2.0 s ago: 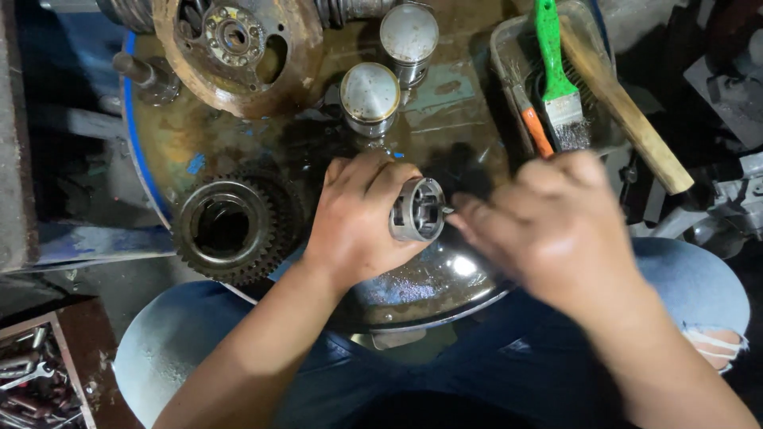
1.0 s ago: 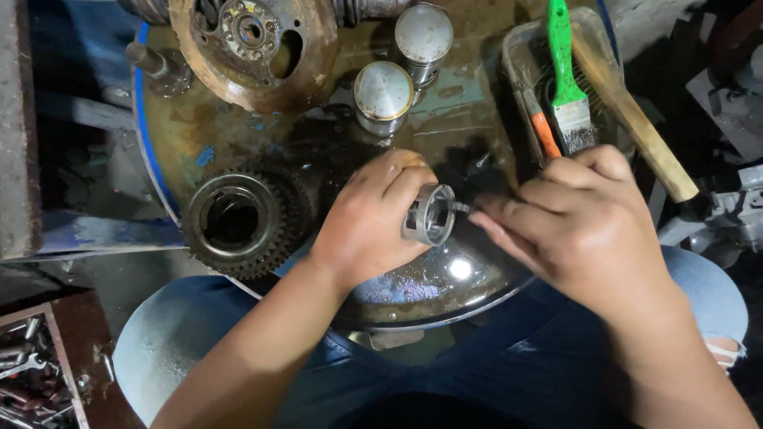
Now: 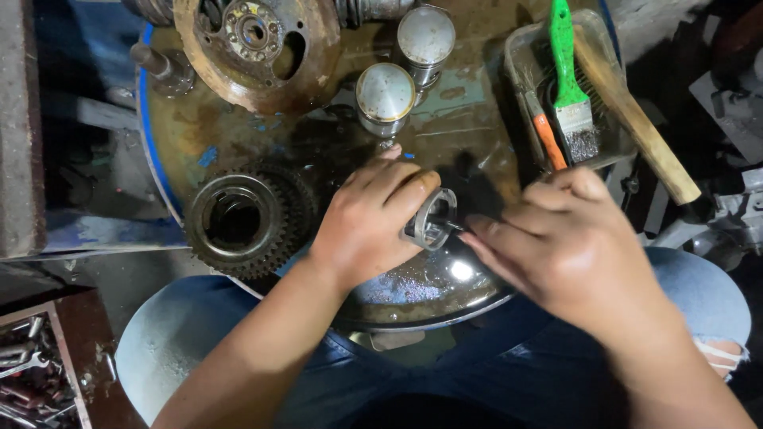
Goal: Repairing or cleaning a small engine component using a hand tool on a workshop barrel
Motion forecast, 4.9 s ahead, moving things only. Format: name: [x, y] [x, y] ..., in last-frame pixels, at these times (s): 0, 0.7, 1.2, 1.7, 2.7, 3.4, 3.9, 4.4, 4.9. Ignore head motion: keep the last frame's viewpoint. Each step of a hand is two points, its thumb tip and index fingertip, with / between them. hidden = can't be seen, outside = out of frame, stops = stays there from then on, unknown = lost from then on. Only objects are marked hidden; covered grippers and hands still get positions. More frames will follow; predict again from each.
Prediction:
silver metal piston: [429, 219] [422, 207] [421, 206] [426, 209] [424, 207] [421, 204] [423, 202] [427, 210] [423, 211]
thin black cleaning brush: [455, 226] [446, 226] [457, 213] [454, 206] [461, 219] [452, 220] [473, 216] [464, 222] [451, 220]
left hand: [434, 206]/[435, 181] [424, 209]/[424, 178] [431, 211]/[422, 175] [432, 219]/[429, 178] [431, 212]/[423, 175] [424, 208]/[419, 174] [428, 211]/[420, 171] [431, 212]/[424, 175] [425, 207]/[422, 179]
right hand: [467, 238]/[474, 225] [455, 230]/[467, 227] [466, 221]/[485, 217] [459, 210]/[472, 204] [479, 238]/[475, 228] [470, 233]/[458, 225] [496, 222]/[500, 237] [484, 237]/[475, 235] [463, 226]/[480, 250]

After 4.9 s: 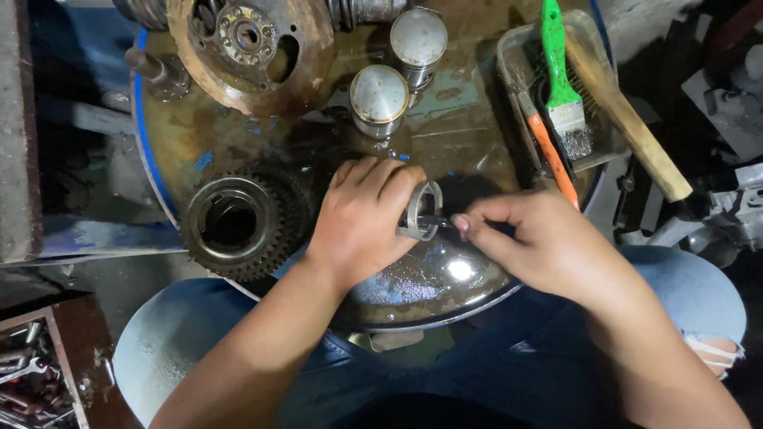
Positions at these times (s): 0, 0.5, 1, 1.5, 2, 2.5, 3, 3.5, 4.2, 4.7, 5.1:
thin black cleaning brush: [447, 222] [458, 217] [473, 215] [456, 218] [444, 221] [456, 219] [468, 216] [465, 218] [470, 213] [465, 217] [464, 218]
right hand: [459, 227]/[476, 250] [470, 229]/[472, 239] [493, 222]/[506, 235] [468, 234]/[469, 236] [455, 229]/[484, 253] [468, 228]/[492, 252] [485, 217]/[500, 241] [488, 224]/[483, 225] [492, 225]/[489, 226] [489, 234]/[479, 232] [487, 227]/[480, 226]

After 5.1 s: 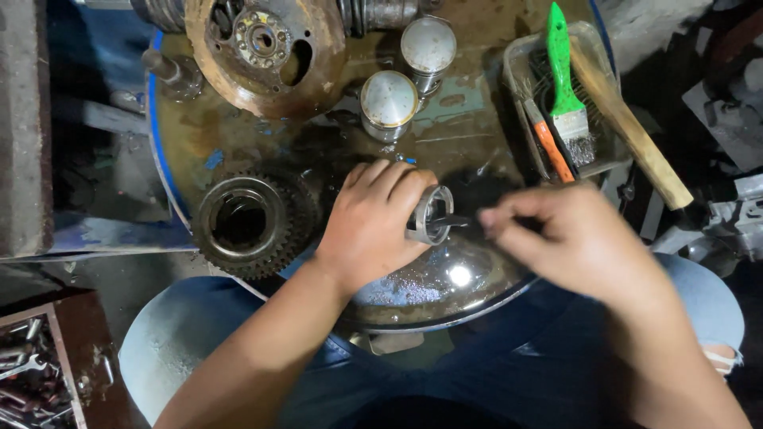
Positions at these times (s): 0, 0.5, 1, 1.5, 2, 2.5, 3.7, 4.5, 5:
thin black cleaning brush: [469, 220] [448, 223] [451, 219] [476, 215] [476, 217] [452, 223] [453, 218] [443, 221] [457, 217]
right hand: [491, 230]/[484, 228] [460, 235]/[468, 246] [465, 230]/[467, 237] [492, 206]/[517, 237] [493, 209]/[514, 234] [464, 233]/[487, 248] [469, 223]/[487, 240] [458, 232]/[466, 235] [473, 229]/[473, 230]

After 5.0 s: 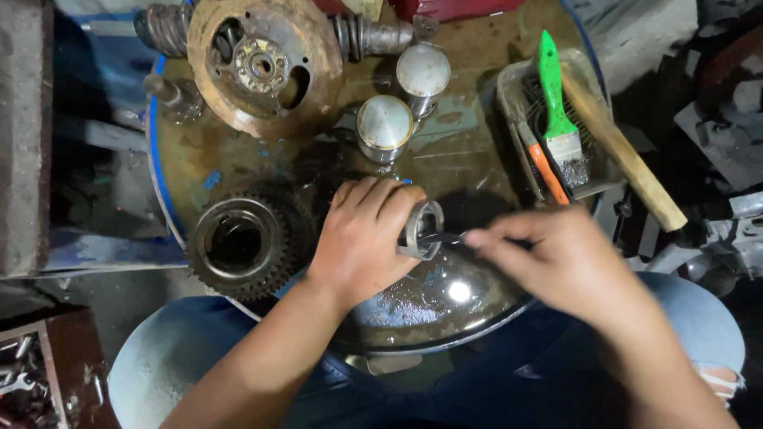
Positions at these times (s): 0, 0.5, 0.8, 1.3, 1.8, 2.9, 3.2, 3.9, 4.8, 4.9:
thin black cleaning brush: [455, 238] [471, 234] [458, 236] [463, 237] [440, 242] [441, 240] [463, 236] [475, 239] [450, 243] [468, 237]
right hand: [472, 250]/[471, 251] [491, 229]/[511, 254] [474, 241]/[482, 258] [485, 234]/[507, 261] [455, 256]/[462, 267] [456, 246]/[477, 266] [482, 237]/[501, 257] [495, 235]/[520, 261] [465, 253]/[466, 260] [487, 235]/[508, 258]

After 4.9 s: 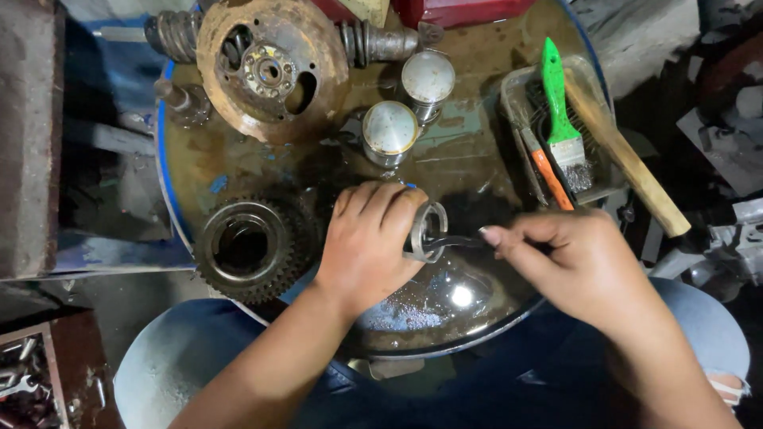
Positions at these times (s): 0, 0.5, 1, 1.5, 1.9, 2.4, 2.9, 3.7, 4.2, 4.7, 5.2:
thin black cleaning brush: [471, 242] [455, 243] [454, 241] [475, 240] [472, 240] [449, 244] [461, 243] [473, 241] [461, 242] [453, 244] [473, 239]
left hand: [424, 234]/[421, 200] [433, 239]/[425, 202] [425, 236]/[416, 198] [429, 246]/[426, 207] [436, 251]/[430, 204] [426, 241]/[423, 202] [426, 241]/[420, 200] [428, 232]/[419, 198] [431, 240]/[424, 203] [428, 241]/[420, 201] [423, 235]/[419, 198]
right hand: [490, 240]/[511, 263] [471, 248]/[493, 271] [471, 251]/[492, 273] [495, 232]/[519, 262] [488, 235]/[516, 263] [465, 249]/[482, 272] [479, 248]/[505, 272] [492, 242]/[510, 262] [480, 250]/[486, 259] [470, 255]/[480, 269] [493, 239]/[509, 262]

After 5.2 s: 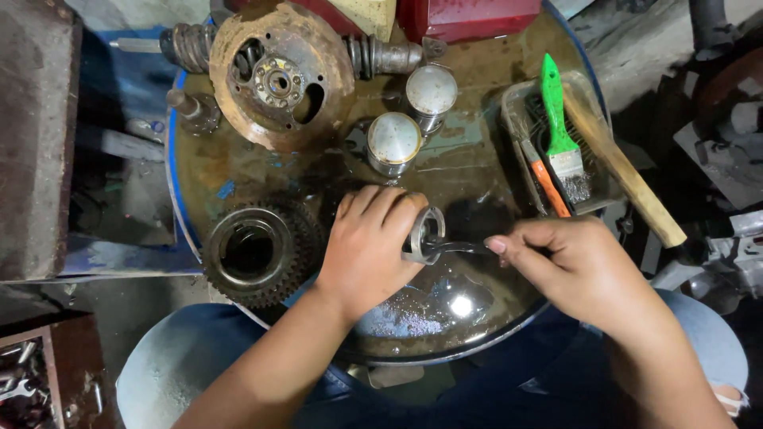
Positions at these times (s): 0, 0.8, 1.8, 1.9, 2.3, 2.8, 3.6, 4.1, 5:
thin black cleaning brush: [475, 247] [474, 249] [469, 250] [475, 249] [475, 250] [451, 250] [449, 250] [466, 248] [473, 247]
right hand: [494, 247]/[509, 270] [494, 249]/[506, 267] [488, 256]/[494, 270] [495, 249]/[510, 272] [496, 254]/[498, 263] [464, 257]/[492, 279] [463, 261]/[476, 276] [485, 253]/[499, 271] [492, 252]/[518, 272]

